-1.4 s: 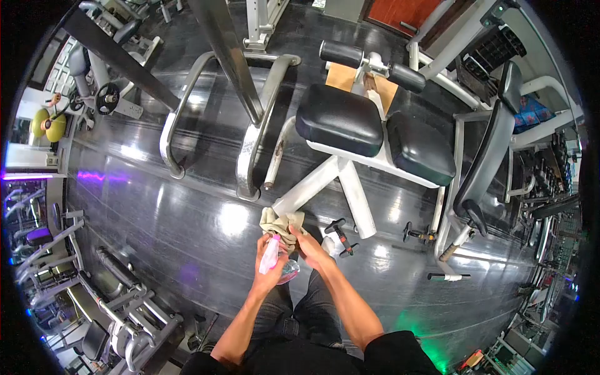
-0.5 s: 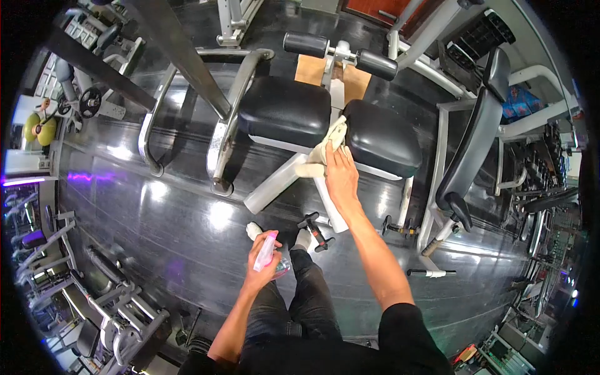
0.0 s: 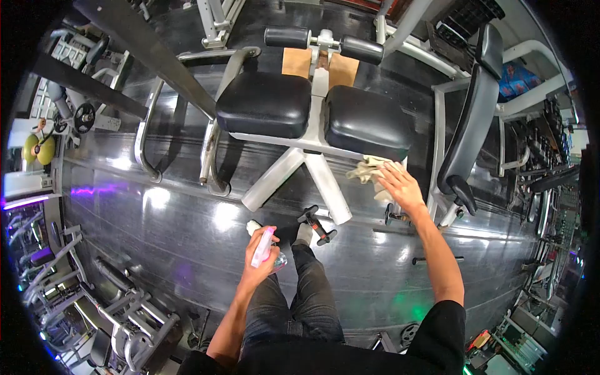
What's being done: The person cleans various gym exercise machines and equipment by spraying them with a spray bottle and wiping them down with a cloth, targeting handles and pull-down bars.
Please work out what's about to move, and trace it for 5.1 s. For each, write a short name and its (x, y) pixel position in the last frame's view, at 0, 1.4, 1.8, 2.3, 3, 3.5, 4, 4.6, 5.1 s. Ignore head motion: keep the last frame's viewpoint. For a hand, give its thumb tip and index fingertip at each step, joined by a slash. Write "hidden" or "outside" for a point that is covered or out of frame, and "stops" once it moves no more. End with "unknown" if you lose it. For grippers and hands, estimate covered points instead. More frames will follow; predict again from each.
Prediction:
clear spray bottle with pink nozzle: (266, 251) (280, 258) (261, 254) (232, 257) (198, 254) (202, 255) (211, 254) (239, 251) (255, 237)
beige cleaning cloth: (374, 174) (394, 181) (378, 172) (313, 116) (205, 161) (208, 168) (242, 225) (265, 107) (268, 101)
left hand: (276, 250)/(276, 232) (289, 258)/(291, 249) (270, 253)/(270, 244) (241, 256)/(240, 246) (206, 251)/(206, 243) (210, 254)/(209, 245) (219, 252)/(218, 243) (247, 246)/(246, 239) (263, 231)/(260, 224)
right hand: (390, 186)/(379, 175) (396, 202)/(391, 190) (375, 191)/(381, 173) (311, 130)/(310, 101) (209, 161)/(197, 140) (216, 185)/(200, 165) (255, 216)/(242, 199) (260, 107)/(245, 85) (258, 90)/(250, 75)

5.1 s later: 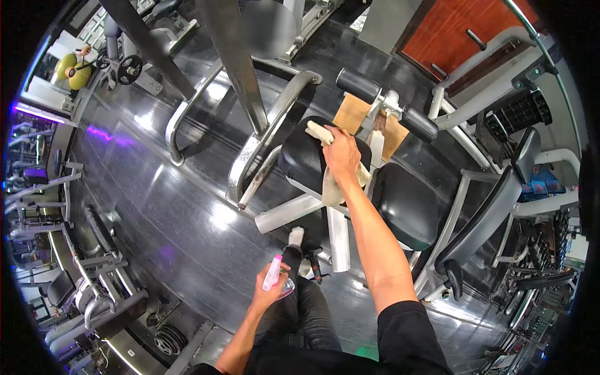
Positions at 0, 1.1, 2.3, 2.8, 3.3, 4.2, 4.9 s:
clear spray bottle with pink nozzle: (277, 277) (283, 245) (284, 219) (284, 214) (287, 222) (313, 247) (385, 249)
beige cleaning cloth: (334, 159) (310, 153) (308, 125) (323, 125) (341, 141) (363, 146) (438, 237)
left hand: (286, 274)/(286, 268) (292, 245)/(294, 239) (294, 218)/(294, 210) (294, 211)/(293, 208) (296, 218)/(295, 215) (322, 244)/(322, 235) (395, 249)/(392, 246)
right hand: (328, 144)/(326, 126) (307, 169)/(298, 158) (314, 133)/(313, 129) (323, 129)/(321, 125) (346, 146)/(342, 138) (363, 149)/(362, 144) (446, 231)/(442, 227)

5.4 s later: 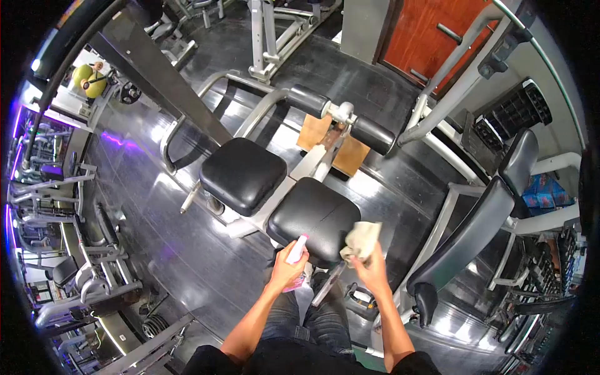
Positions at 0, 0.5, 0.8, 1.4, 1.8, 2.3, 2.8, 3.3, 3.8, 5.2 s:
clear spray bottle with pink nozzle: (295, 260) (275, 269) (269, 267) (252, 257) (246, 251) (263, 277) (277, 290) (272, 285) (262, 278) hidden
beige cleaning cloth: (361, 241) (343, 188) (317, 236) (302, 205) (299, 182) (311, 197) (322, 194) (298, 195) (304, 230) (290, 207)
left hand: (306, 254)/(304, 253) (283, 266)/(282, 263) (278, 264)/(277, 261) (260, 258)/(260, 254) (255, 250)/(255, 248) (273, 271)/(273, 267) (282, 281)/(283, 278) (278, 279)/(278, 273) (272, 274)/(273, 270) unknown
right hand: (351, 257)/(356, 244) (335, 195)/(339, 192) (323, 242)/(306, 232) (300, 211)/(291, 202) (308, 185)/(303, 174) (315, 214)/(318, 202) (318, 211)/(320, 200) (306, 207)/(309, 187) (317, 237)/(305, 226) (303, 216)/(293, 205)

